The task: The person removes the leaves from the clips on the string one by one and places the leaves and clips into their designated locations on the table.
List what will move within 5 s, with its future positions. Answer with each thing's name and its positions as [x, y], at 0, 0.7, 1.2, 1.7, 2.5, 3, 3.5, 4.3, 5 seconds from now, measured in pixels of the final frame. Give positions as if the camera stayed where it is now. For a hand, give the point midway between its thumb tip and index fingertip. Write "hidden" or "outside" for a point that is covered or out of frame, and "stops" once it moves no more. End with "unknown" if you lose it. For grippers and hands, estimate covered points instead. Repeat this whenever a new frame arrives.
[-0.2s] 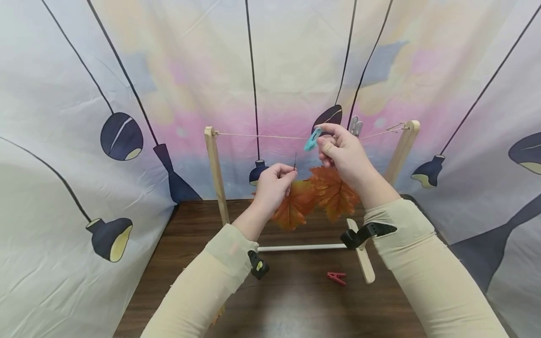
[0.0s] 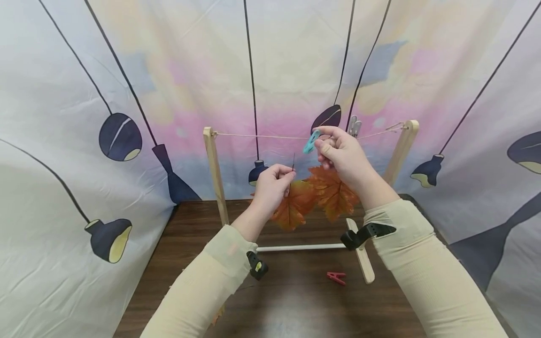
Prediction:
teal clothespin: [311, 143] [313, 158] [314, 165] [318, 174] [330, 198] [335, 215] [340, 228] [341, 239] [342, 248]
orange maple leaf: [293, 204] [292, 207] [290, 210] [290, 212] [287, 214] [283, 217] [276, 220] [271, 222] [258, 234]
left hand: [290, 172] [286, 175] [283, 179] [282, 181] [279, 187] [272, 190] [265, 195] [259, 198] [246, 204]
right hand: [309, 136] [307, 149] [309, 158] [315, 168] [328, 194] [333, 212] [337, 224] [339, 235] [342, 246]

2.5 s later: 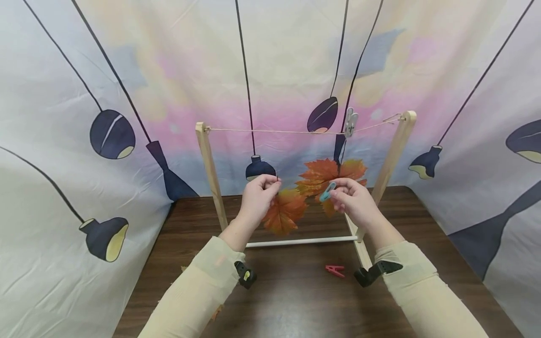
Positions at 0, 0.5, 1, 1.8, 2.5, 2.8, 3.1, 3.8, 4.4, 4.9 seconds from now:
teal clothespin: [327, 192] [333, 210] [337, 223] [339, 234] [340, 242] [340, 245] [340, 248] [340, 254] [340, 257] [343, 260]
orange maple leaf: [284, 210] [279, 213] [272, 217] [268, 218] [255, 230] [255, 237] [252, 242] [235, 258] [227, 268] [217, 278]
left hand: [275, 182] [269, 186] [261, 191] [256, 194] [243, 201] [243, 206] [243, 209] [237, 218] [231, 227] [226, 233]
right hand: [325, 189] [331, 207] [335, 219] [336, 230] [340, 240] [339, 243] [339, 247] [340, 253] [341, 257] [344, 260]

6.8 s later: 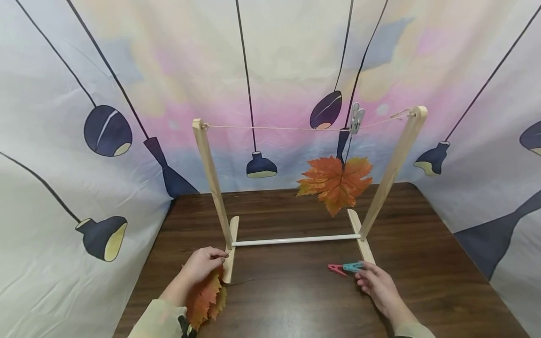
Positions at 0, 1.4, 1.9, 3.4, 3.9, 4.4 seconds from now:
teal clothespin: [353, 268] [352, 275] [350, 277] [343, 282] stops
left hand: [218, 259] [223, 276] [225, 278] [231, 278] stops
right hand: [354, 267] [353, 275] [351, 276] [343, 282] stops

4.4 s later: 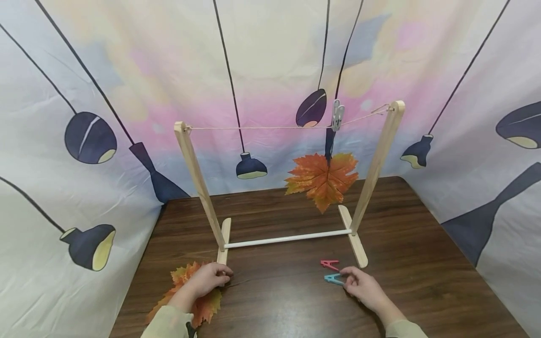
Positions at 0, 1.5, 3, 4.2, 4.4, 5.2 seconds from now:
orange maple leaf: [190, 294] [175, 323] stops
left hand: [224, 279] [227, 271] [247, 234] [259, 206] [262, 205] [270, 192]
right hand: [337, 282] [337, 280] [338, 228] [343, 205] [343, 200] [345, 187]

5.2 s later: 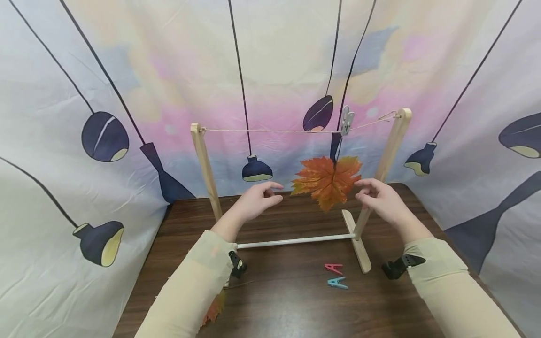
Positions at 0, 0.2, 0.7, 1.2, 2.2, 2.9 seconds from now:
left hand: [277, 193] [278, 191] [281, 185] [287, 177] [299, 159] [318, 149]
right hand: [350, 190] [351, 188] [349, 184] [347, 173] [358, 138] [346, 116]

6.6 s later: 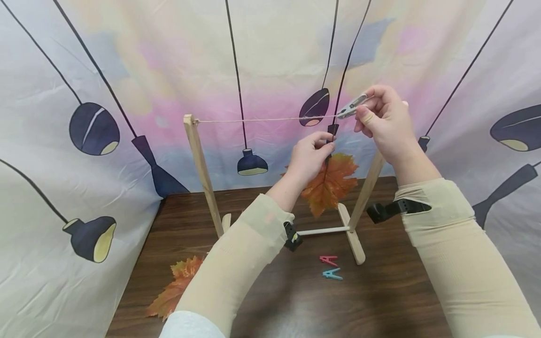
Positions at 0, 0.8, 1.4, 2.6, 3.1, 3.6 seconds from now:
orange maple leaf: [327, 182] [325, 190] [319, 198] [303, 212] [296, 217] [290, 222]
gray clothespin: [352, 107] [349, 124] [346, 140] [346, 167] [346, 176] [343, 184]
left hand: [330, 141] [325, 146] [321, 155] [306, 173] [298, 178] [291, 185]
right hand: [353, 102] [353, 123] [349, 139] [347, 168] [348, 177] [345, 184]

